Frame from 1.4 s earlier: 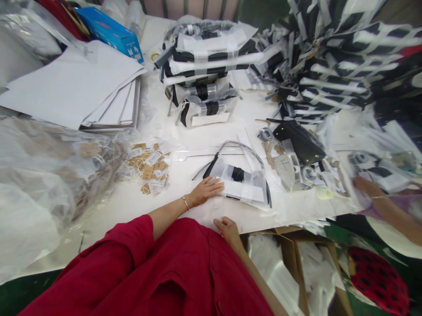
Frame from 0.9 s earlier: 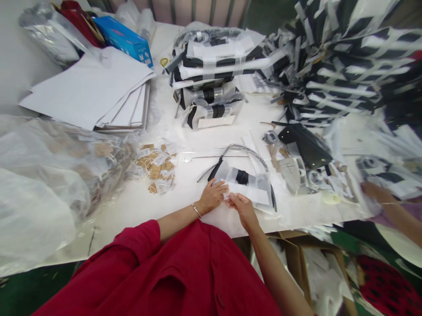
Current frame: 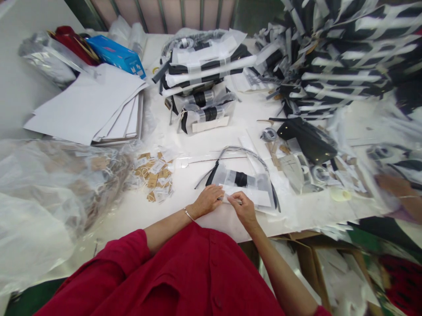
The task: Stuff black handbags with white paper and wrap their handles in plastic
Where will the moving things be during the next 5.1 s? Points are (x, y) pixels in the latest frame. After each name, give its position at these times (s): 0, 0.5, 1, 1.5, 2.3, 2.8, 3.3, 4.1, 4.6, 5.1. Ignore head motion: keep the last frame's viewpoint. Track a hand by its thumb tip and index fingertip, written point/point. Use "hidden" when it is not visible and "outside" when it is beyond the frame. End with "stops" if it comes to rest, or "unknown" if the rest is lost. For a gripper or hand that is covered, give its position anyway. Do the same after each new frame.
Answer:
left hand: (220, 200)/(224, 197) (222, 203)/(224, 203) (224, 192)/(225, 194) (228, 202)/(232, 198) (225, 202)/(231, 195) (226, 203)/(232, 196) (231, 205)/(233, 197) (232, 205)/(234, 197) (235, 203)/(232, 198) (224, 186)/(217, 174)
right hand: (229, 198)/(230, 200) (230, 192)/(229, 193) (229, 183)/(229, 186) (228, 182)/(230, 184) (321, 183)/(317, 184) (326, 190)/(325, 194) (294, 202)/(295, 204) (229, 180)/(228, 169) (241, 175)/(240, 165) (279, 205)/(276, 197)

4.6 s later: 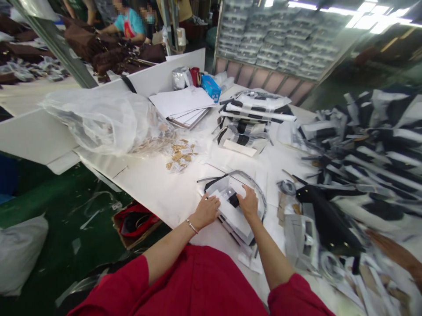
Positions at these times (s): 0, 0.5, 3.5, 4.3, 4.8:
black handbag wrapped in plastic: (233, 208) (235, 206) (213, 207) stops
brown hang tag: hidden hidden hidden (185, 186) (206, 182)
left hand: (219, 210)/(220, 206) (220, 193)/(221, 180) (178, 176)/(180, 180) (183, 185)/(192, 183) (205, 182)/(206, 191)
right hand: (239, 194)/(243, 187) (258, 244)/(261, 242) (175, 178)/(179, 188) (188, 177)/(188, 188) (215, 170)/(214, 175)

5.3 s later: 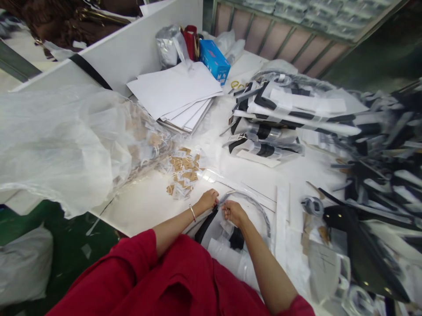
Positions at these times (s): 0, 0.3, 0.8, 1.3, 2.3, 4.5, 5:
black handbag wrapped in plastic: (231, 246) (231, 246) (231, 246) (231, 246) (231, 246) (237, 247) (252, 242)
brown hang tag: (227, 225) (229, 219) (227, 215) (215, 200) (213, 200) hidden hidden
left hand: (217, 195)/(221, 197) (222, 201)/(223, 200) (215, 196)/(215, 197) (216, 195)/(217, 194) (209, 191)/(212, 189) (211, 246)/(215, 239) (215, 240)/(223, 225)
right hand: (224, 204)/(225, 203) (221, 202)/(220, 201) (225, 208)/(225, 204) (216, 208)/(219, 193) (215, 197)/(217, 201) (248, 264)/(240, 257) (268, 264)/(265, 248)

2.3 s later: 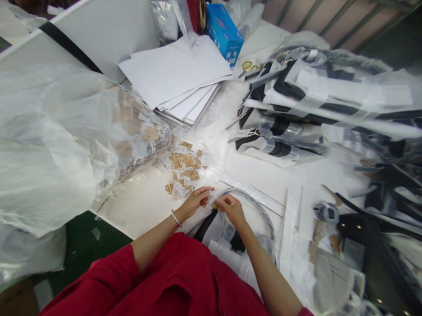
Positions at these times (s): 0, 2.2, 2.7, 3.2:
black handbag wrapped in plastic: (232, 248) (239, 246) (257, 247) (228, 241)
left hand: (211, 194)/(215, 190) (211, 255)/(215, 245) (215, 254)/(225, 236) (202, 245)/(207, 234)
right hand: (217, 200)/(219, 205) (249, 274)/(241, 263) (273, 283)/(270, 259) unknown

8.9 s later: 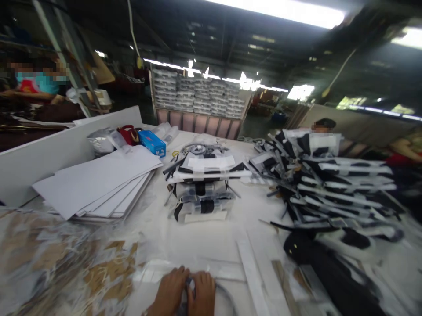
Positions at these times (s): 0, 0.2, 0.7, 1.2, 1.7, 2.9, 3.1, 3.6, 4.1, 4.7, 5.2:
coiled plastic-wrapped strap: (187, 294) (186, 290) (190, 292) (190, 291) (189, 292) (191, 292) (190, 292) (190, 295) (185, 306) outside outside
brown paper strip: hidden hidden (282, 275) (282, 275) (282, 282) (277, 282) (278, 281) (280, 292) (223, 294) outside outside
white backing strip: hidden hidden hidden hidden hidden hidden hidden hidden (228, 285) outside outside
left hand: (177, 286)/(187, 274) (182, 278)/(188, 272) (185, 278)/(186, 276) (184, 280)/(186, 276) (184, 279)/(186, 276) (185, 279)/(186, 277) (184, 280)/(186, 277) (184, 279)/(187, 278) (189, 295)/(193, 267) outside outside
right hand: (191, 283)/(188, 275) (190, 283)/(190, 275) (277, 288)/(274, 294) (285, 281)/(284, 277) (285, 280)/(285, 284) (285, 306)/(287, 299) (283, 311)/(289, 305) outside outside outside outside

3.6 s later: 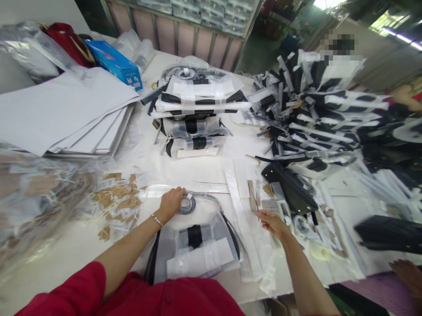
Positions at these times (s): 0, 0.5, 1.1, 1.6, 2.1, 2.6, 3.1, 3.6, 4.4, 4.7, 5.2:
coiled plastic-wrapped strap: (187, 204) (183, 210) (172, 219) (172, 219) (179, 213) (184, 210) (183, 208) (185, 206) (185, 205) (185, 204) (183, 209)
brown paper strip: (254, 198) (214, 202) (188, 227) (193, 243) (192, 227) (193, 219) (193, 221) (188, 216) (185, 217) (183, 211) (185, 211)
white backing strip: hidden (217, 198) (206, 227) (242, 225) hidden hidden hidden hidden hidden hidden hidden
left hand: (182, 196)/(184, 195) (186, 204)/(188, 189) (199, 244)/(200, 237) (203, 244)/(202, 232) (178, 206)/(177, 197) (183, 201)/(190, 192) (185, 202)/(189, 198) (184, 204)/(185, 193) (182, 203)/(184, 195) (179, 200)/(183, 197) (184, 202)/(184, 200)
right hand: (256, 215)/(260, 215) (210, 221)/(215, 220) (203, 249)/(206, 242) (237, 231)/(241, 213) (197, 222)/(191, 220) (198, 218)/(198, 216) (193, 217)/(193, 216) (192, 216)/(191, 216) (190, 218)/(185, 220) (189, 216)/(184, 218) (189, 203)/(186, 205)

